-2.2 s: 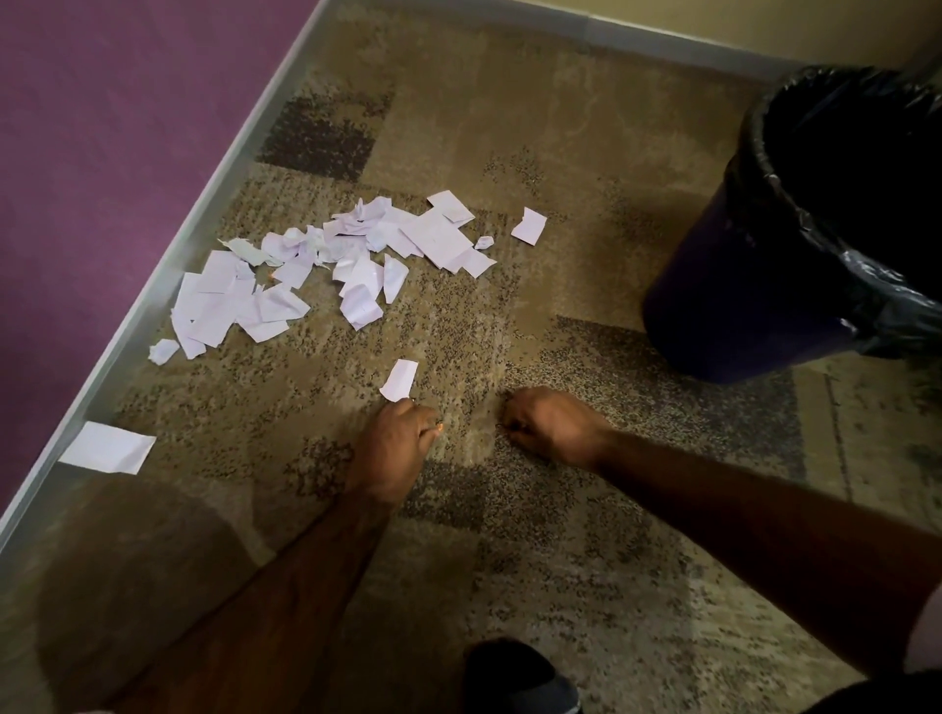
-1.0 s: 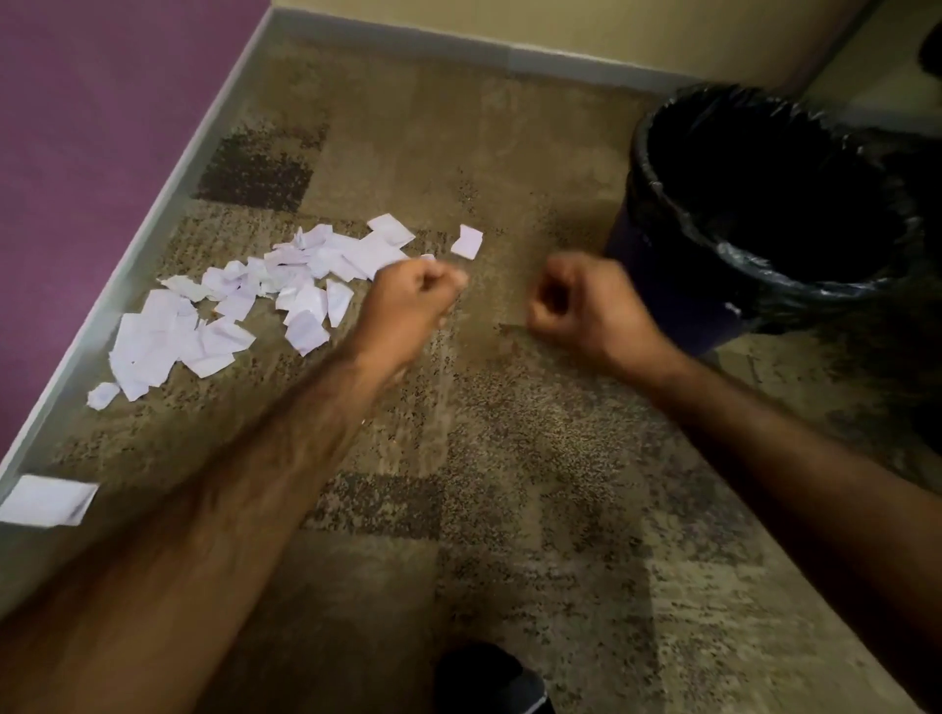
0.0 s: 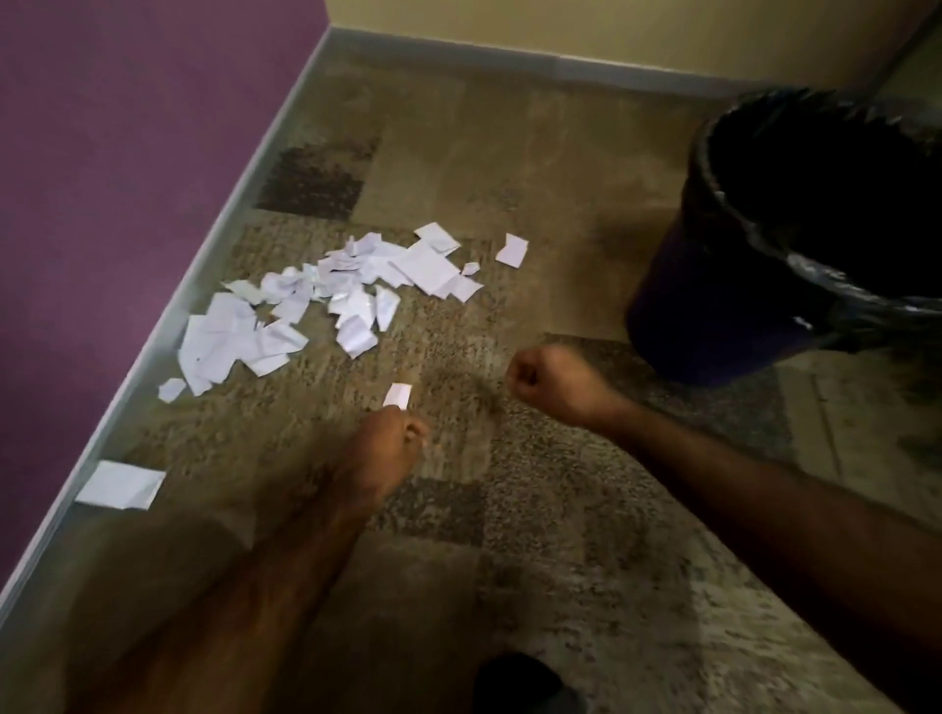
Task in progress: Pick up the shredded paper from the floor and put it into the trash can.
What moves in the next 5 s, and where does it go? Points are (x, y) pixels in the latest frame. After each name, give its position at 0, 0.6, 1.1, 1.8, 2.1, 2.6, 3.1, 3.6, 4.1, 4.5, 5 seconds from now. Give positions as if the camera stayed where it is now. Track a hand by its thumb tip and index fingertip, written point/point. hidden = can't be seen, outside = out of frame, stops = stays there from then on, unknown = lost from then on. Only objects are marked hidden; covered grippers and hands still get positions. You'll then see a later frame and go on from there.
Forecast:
large bunch of torn white paper: (316, 297) (316, 297) (316, 297) (316, 297) (316, 297) (316, 297) (305, 296) (300, 307) (356, 329) (482, 184) outside
left hand: (417, 444)/(427, 444) (434, 450)/(432, 459) (433, 449)/(438, 447) (585, 307)/(580, 310) (884, 104)/(872, 99) (330, 291)/(309, 290) (245, 350)/(182, 339) (319, 335)/(277, 308) (344, 353)/(345, 343) (429, 193)/(436, 173) (868, 84)/(869, 50)
right hand: (516, 389)/(514, 396) (511, 424)/(511, 426) (572, 428)/(570, 433) (623, 288)/(621, 291) outside (528, 232)/(543, 221) (378, 287)/(393, 213) (335, 349)/(310, 272) (370, 332)/(374, 319) (503, 186)/(499, 168) outside

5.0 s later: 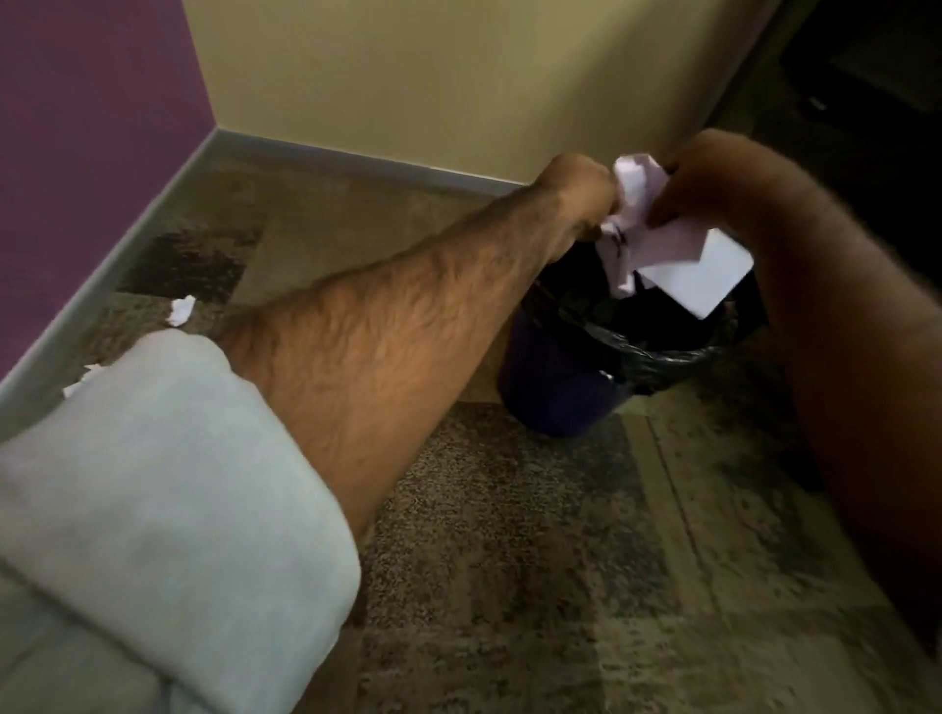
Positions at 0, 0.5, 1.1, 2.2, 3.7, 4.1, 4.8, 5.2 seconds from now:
handful of white paper scraps: (229, 422) (229, 422) (229, 422) (232, 425) (267, 400) (562, 223) hidden hidden
left hand: (604, 211)/(604, 189) (331, 314)/(339, 309) outside (226, 457)/(165, 433) (202, 418)/(212, 427) (508, 214)/(515, 222) (379, 318)/(375, 320) (241, 479)/(213, 454)
right hand: (658, 226)/(674, 220) (468, 221)/(479, 219) (259, 480)/(260, 432) (251, 409)/(212, 347) (320, 387)/(301, 397) (592, 240)/(580, 238) (444, 291)/(440, 278) (309, 452)/(309, 417)

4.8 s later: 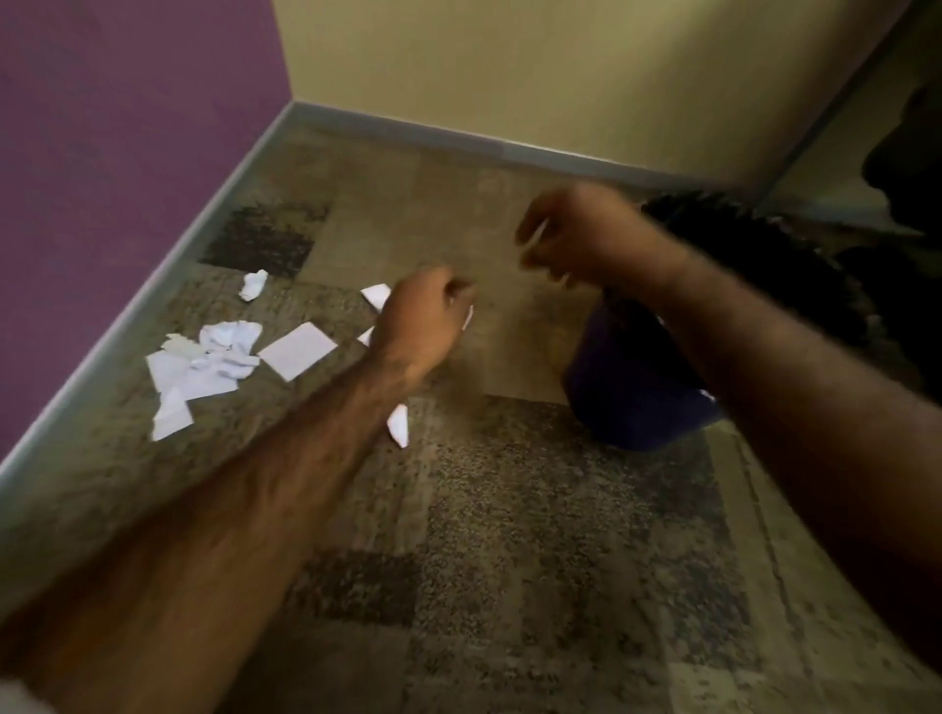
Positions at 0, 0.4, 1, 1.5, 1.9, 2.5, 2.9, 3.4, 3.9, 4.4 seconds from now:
small bunch of white paper scraps: (450, 312) (450, 312) (452, 318) (415, 338) (369, 344) (421, 337) (722, 225) hidden hidden hidden
left hand: (448, 310)/(443, 311) (301, 461)/(276, 432) (284, 436)/(295, 441) (285, 437)/(293, 438) (287, 438)/(294, 441) (347, 355)/(357, 352) (645, 195)/(662, 197) (464, 272)/(467, 282) (210, 425)/(143, 375) (244, 413)/(158, 353)
right hand: (523, 286)/(518, 270) (367, 441)/(369, 403) (460, 316)/(461, 287) (420, 339)/(402, 323) (352, 361)/(367, 331) (417, 342)/(417, 335) (710, 249)/(719, 232) (638, 194)/(638, 184) (368, 341)/(384, 296) (269, 306)/(291, 296)

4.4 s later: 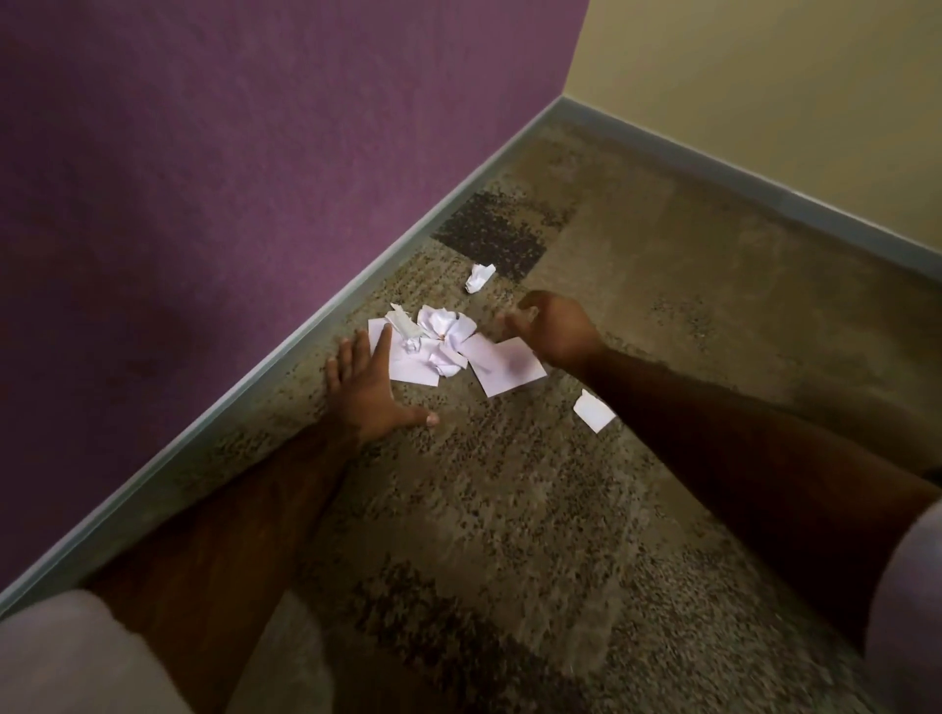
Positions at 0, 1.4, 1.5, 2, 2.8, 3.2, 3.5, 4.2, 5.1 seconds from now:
bunch of crumpled white paper scraps: (422, 345) (452, 399) (472, 417) (509, 440) (494, 434) outside outside hidden hidden
white paper piece with small scraps: (508, 367) (508, 367) (508, 367) (508, 367) (508, 367) (508, 367) (508, 367) (508, 367) (489, 476)
left hand: (440, 418)/(382, 324) (448, 424)/(433, 343) (461, 436)/(455, 354) (501, 486)/(486, 403) (453, 434)/(462, 424) outside outside (446, 442)/(374, 392) (450, 479)/(464, 451)
right hand: (503, 313)/(522, 306) (588, 450)/(592, 360) (595, 469)/(595, 375) (530, 520)/(500, 409) (597, 462)/(589, 458) outside outside (552, 463)/(546, 377) (497, 490)/(472, 445)

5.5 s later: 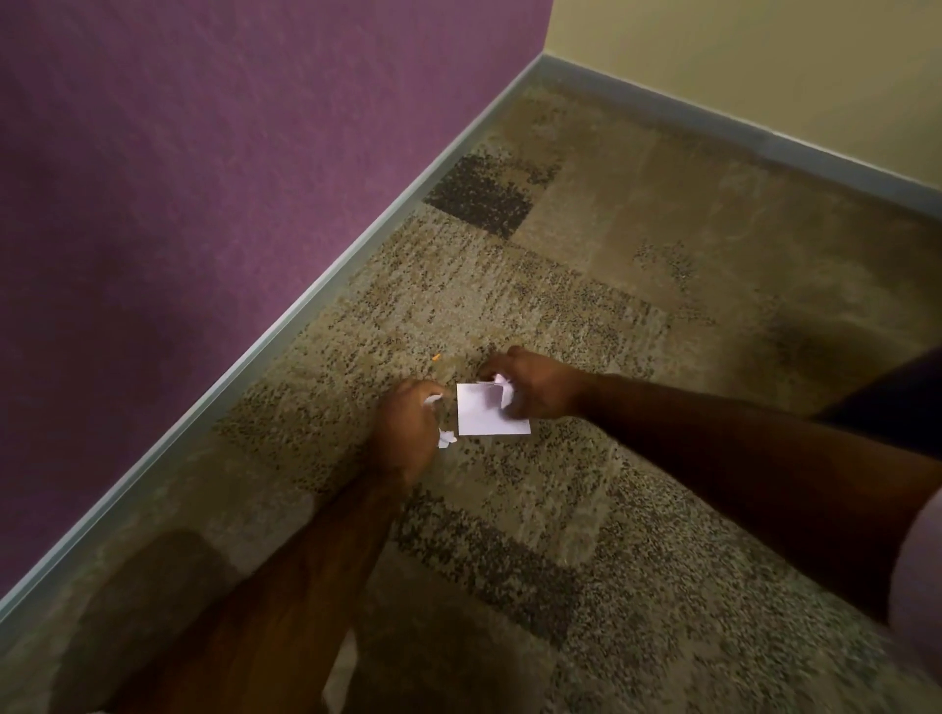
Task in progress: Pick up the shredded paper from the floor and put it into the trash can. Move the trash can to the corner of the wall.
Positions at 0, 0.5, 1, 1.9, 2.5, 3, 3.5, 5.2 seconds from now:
purple trash can with black liner: (893, 405) (893, 405) (893, 405) (893, 405) (893, 405) (893, 405) (893, 405) outside
white paper piece with small scraps: (489, 408) (465, 417) (480, 429) outside outside hidden hidden hidden
left hand: (419, 407)/(441, 396) (458, 452)/(454, 416) (446, 429)/(447, 410) outside outside (534, 324)/(534, 331) (429, 372)/(429, 360) outside
right hand: (505, 413)/(488, 375) (492, 452)/(436, 387) (479, 402)/(464, 388) outside outside outside (640, 368)/(639, 376) outside

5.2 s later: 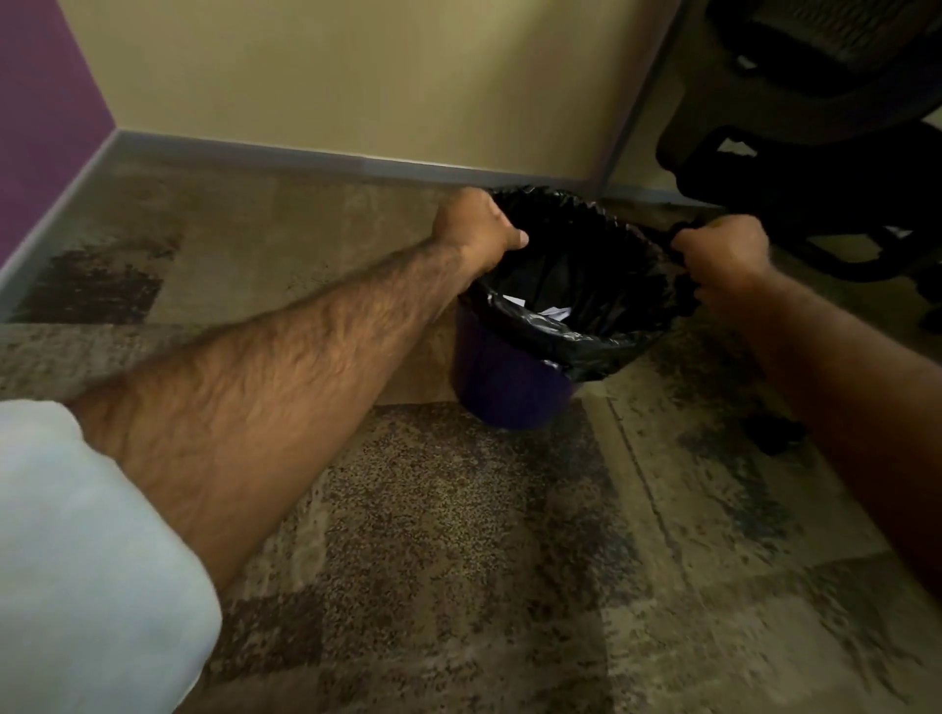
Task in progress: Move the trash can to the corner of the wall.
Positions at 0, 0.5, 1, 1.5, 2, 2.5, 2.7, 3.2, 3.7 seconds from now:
purple trash can with black liner: (559, 305) (484, 241) (388, 158) outside outside (167, 50) (162, 61) (135, 61) (124, 54)

